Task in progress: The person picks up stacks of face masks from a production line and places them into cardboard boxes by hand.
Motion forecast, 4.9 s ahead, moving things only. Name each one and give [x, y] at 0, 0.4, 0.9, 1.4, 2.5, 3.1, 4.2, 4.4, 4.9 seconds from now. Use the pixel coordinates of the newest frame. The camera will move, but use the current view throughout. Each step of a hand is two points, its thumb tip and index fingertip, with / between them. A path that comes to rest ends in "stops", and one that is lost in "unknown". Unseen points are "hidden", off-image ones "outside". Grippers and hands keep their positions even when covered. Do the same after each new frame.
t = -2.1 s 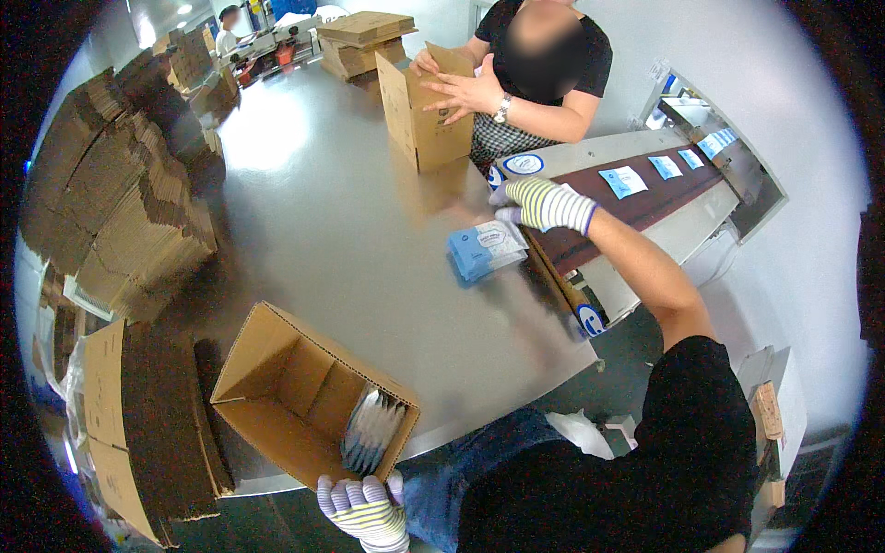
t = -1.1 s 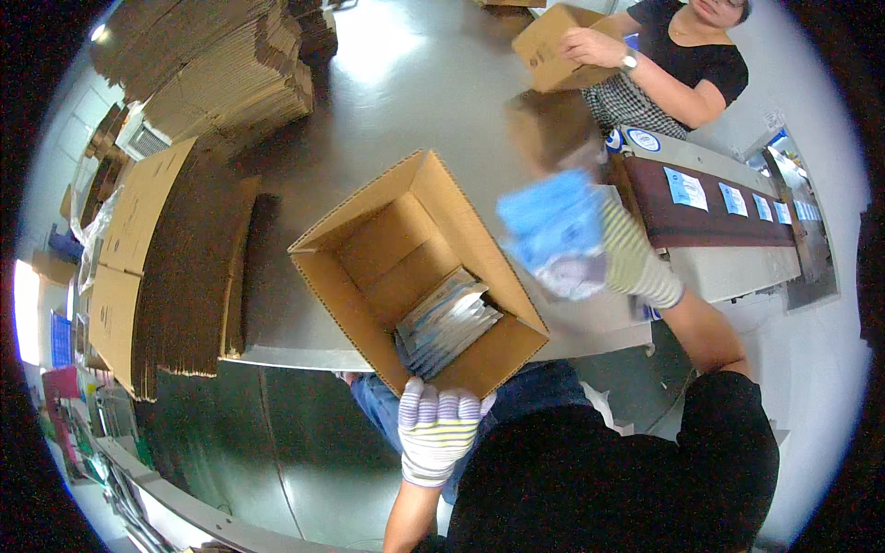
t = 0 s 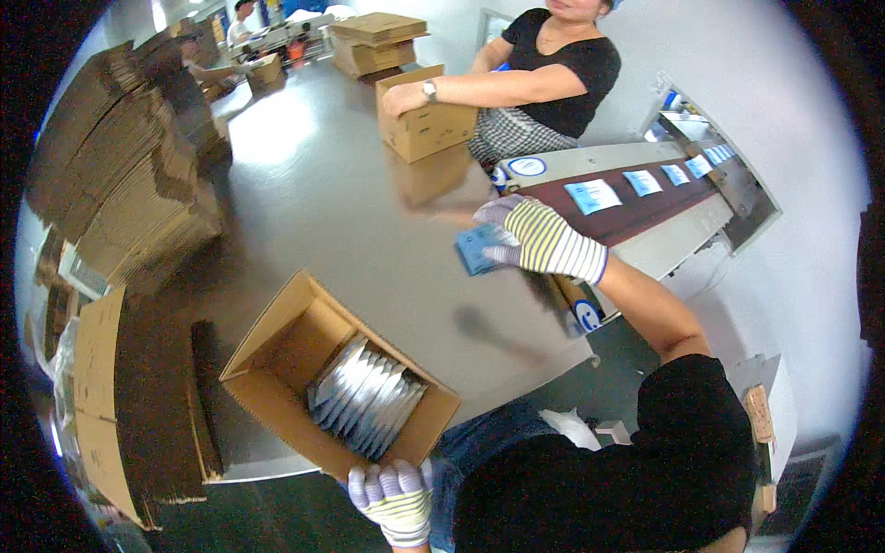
brown cardboard box: [339, 380] [382, 359] [391, 339] [365, 358] [278, 432] [254, 158] [259, 50] stops
brown cardboard box: [101, 408] [101, 408] [101, 408] [101, 408] [101, 408] [101, 408] [163, 404] [332, 382] [323, 394]
stack of blue mask packets: [487, 247] [487, 247] [487, 247] [498, 248] [320, 363] hidden hidden hidden hidden
left hand: [423, 460]/[400, 467] [417, 459]/[398, 464] [422, 461]/[399, 468] [417, 460]/[402, 467] [415, 462]/[397, 468] [305, 491]/[276, 480] outside outside [227, 525]/[207, 503]
right hand: [493, 256]/[480, 219] [534, 200]/[534, 178] [517, 205]/[516, 193] [514, 230]/[513, 227] [383, 438]/[352, 396] [279, 244]/[266, 206] [352, 348]/[352, 288] [389, 211]/[384, 171] [364, 275]/[356, 224]

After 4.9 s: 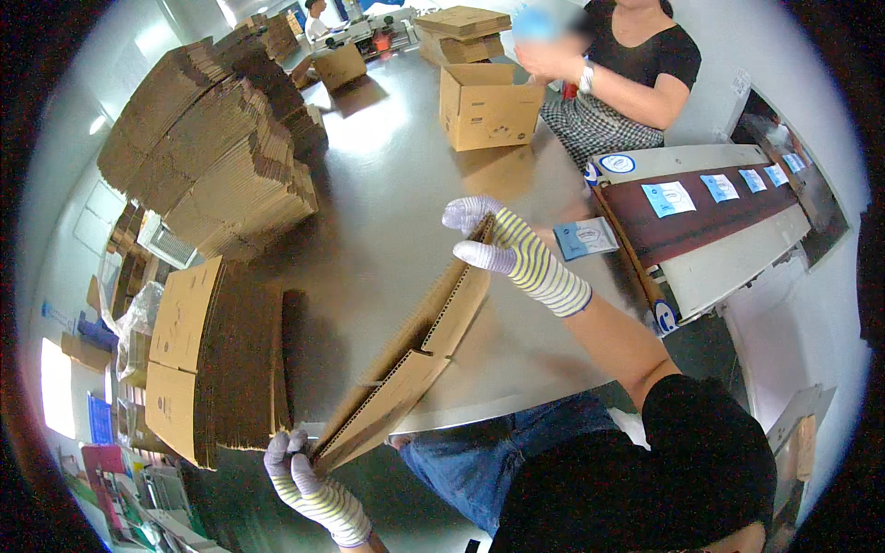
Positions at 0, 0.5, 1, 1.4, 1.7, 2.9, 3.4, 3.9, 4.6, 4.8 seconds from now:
brown cardboard box: [408, 353] [393, 350] [391, 372] [374, 360] [419, 357] [433, 365] [440, 363] [442, 361] stops
left hand: [296, 455]/[282, 436] [342, 397]/[343, 376] [396, 392]/[389, 384] [382, 431]/[357, 401] [422, 411]/[429, 387] [402, 464]/[403, 463] [431, 466]/[428, 463] stops
right hand: [456, 253]/[450, 211] [406, 302]/[406, 265] [430, 291]/[427, 286] [412, 308]/[423, 253] [390, 370]/[398, 317] [452, 334]/[445, 327] [457, 325]/[451, 330] stops

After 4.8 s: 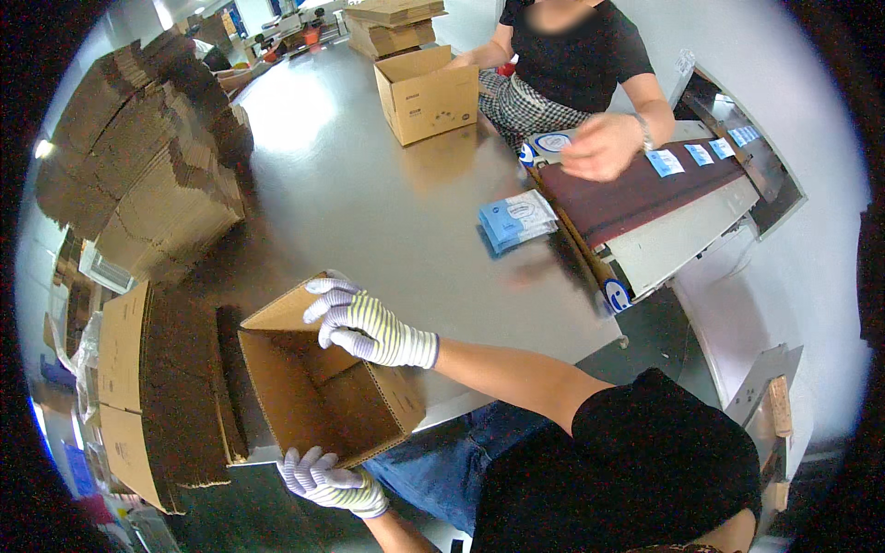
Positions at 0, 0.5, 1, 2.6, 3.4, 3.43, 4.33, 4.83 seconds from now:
stack of blue mask packets: hidden hidden hidden [523, 229] [523, 229] [523, 229] [520, 237] [490, 325]
left hand: [327, 469]/[331, 461] [328, 464]/[331, 459] [336, 466]/[332, 461] [337, 464]/[340, 465] [341, 467]/[347, 474] [340, 468]/[346, 474] [335, 464]/[346, 469] [363, 449]/[349, 456]
right hand: [334, 340]/[333, 344] [331, 338]/[333, 342] [333, 338]/[335, 343] [328, 335]/[329, 342] [450, 229]/[454, 213] [455, 223]/[459, 207] [530, 245]/[530, 229] [489, 348]/[475, 334]

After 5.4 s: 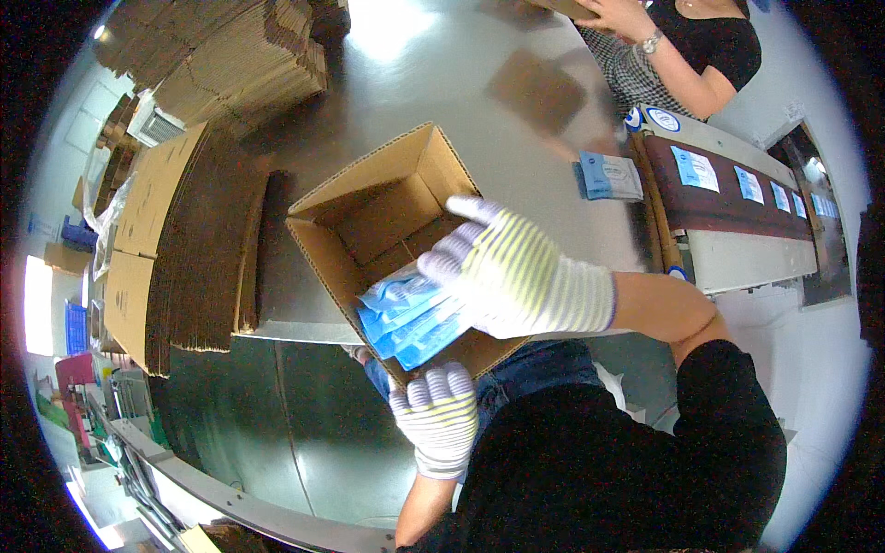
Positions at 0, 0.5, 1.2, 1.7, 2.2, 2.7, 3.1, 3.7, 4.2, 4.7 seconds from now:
brown cardboard box: [404, 252] [398, 254] [410, 250] [406, 247] [412, 240] [428, 255] [416, 248] [424, 252] stops
stack of blue mask packets: [415, 315] [441, 302] [462, 292] [461, 288] [460, 287] [446, 317] hidden hidden hidden hidden
stack of blue mask packets: [610, 177] [610, 177] [610, 177] [610, 177] [577, 267] [401, 283] hidden hidden hidden hidden
left hand: [453, 377]/[451, 371] [468, 378]/[455, 378] [457, 366]/[438, 360] [458, 356]/[438, 356] [470, 353]/[449, 348] [478, 375]/[472, 369] [476, 375]/[467, 375] [472, 364]/[455, 359] stops
right hand: [452, 301]/[431, 260] [491, 360]/[472, 336] [624, 143]/[627, 132] [622, 158]/[618, 144] [591, 294]/[581, 247] [421, 263]/[389, 229] [503, 349]/[479, 311] [679, 160]/[680, 149] [642, 153]/[641, 144] [641, 154]/[631, 143]

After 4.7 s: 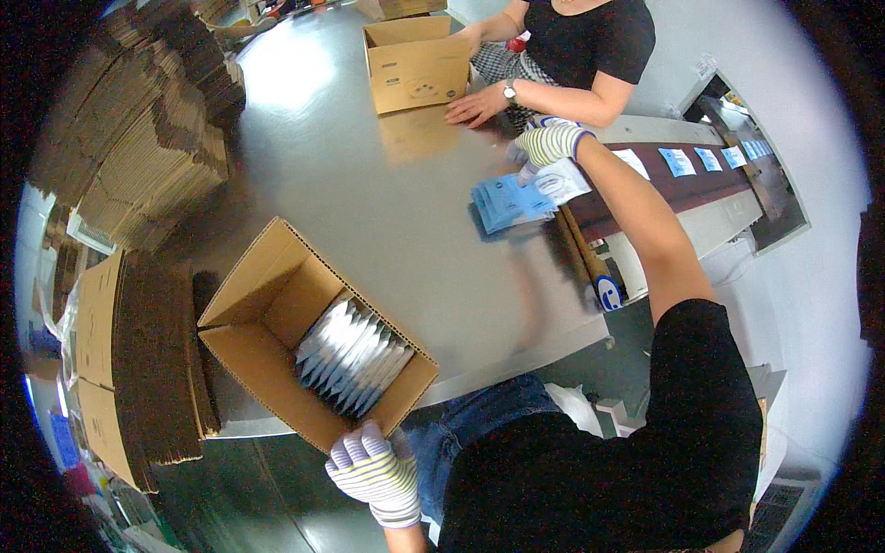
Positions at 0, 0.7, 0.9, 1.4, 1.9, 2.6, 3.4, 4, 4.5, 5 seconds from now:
brown cardboard box: [315, 337] [291, 357] [267, 390] [240, 422] [216, 301] [209, 19] [209, 19] [209, 19] [209, 19] hidden
brown cardboard box: [98, 376] [98, 376] [98, 376] [98, 376] [98, 376] [98, 379] [249, 425] [297, 402] [302, 396] [233, 375]
stack of blue mask packets: [514, 203] [492, 331] [465, 276] [305, 312] hidden hidden hidden hidden hidden hidden
left hand: [388, 426]/[373, 427] [390, 430]/[375, 423] [393, 424]/[375, 423] [405, 443]/[389, 432] [359, 431]/[329, 417] [134, 445]/[107, 442] [230, 549]/[206, 517] [308, 552]/[325, 488] [292, 435]/[282, 400] [199, 458]/[201, 430]
right hand: [529, 170]/[519, 161] [504, 344]/[482, 299] [476, 304]/[463, 251] [361, 396]/[310, 360] [319, 289]/[304, 271] [342, 334]/[330, 303] [293, 298]/[268, 188] [352, 438]/[347, 420] [413, 438]/[320, 408] [338, 366]/[329, 257]

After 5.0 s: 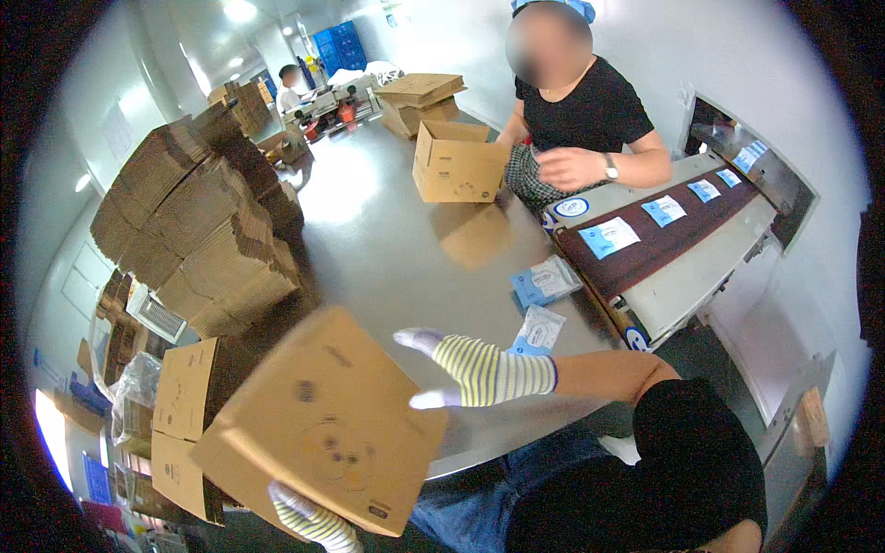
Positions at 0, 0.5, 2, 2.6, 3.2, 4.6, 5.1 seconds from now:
brown cardboard box: [325, 426] [357, 435] [348, 425] [347, 428] stops
single blue and white mask packet: [536, 333] [536, 333] [512, 400] [476, 395] [476, 389] [469, 389] [468, 389]
left hand: [286, 488]/[289, 470] [377, 484]/[388, 463] [409, 472]/[383, 486] [405, 473]/[377, 488] [400, 471]/[379, 487] [407, 474]/[385, 489] [408, 473]/[383, 491]
right hand: [415, 408]/[403, 335] [359, 467]/[341, 439] [497, 414]/[495, 379] [461, 376]/[464, 386] [465, 367]/[455, 381] stops

